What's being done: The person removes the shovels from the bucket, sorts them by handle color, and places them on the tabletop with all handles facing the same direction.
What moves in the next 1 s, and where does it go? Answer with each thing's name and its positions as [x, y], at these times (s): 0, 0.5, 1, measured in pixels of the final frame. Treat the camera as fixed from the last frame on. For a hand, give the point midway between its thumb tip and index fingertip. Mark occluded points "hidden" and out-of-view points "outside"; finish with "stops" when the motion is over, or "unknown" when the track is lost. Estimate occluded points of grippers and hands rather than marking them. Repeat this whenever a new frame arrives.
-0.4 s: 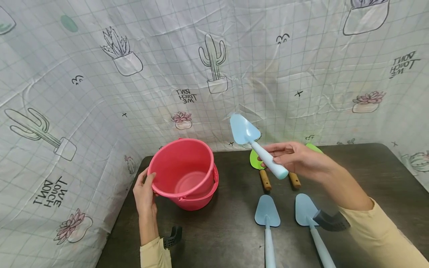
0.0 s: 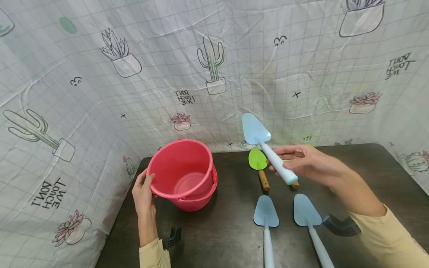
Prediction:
light blue shovel: [265, 148] [276, 153] [289, 158]
right hand: [281, 159] [295, 166] [309, 171]

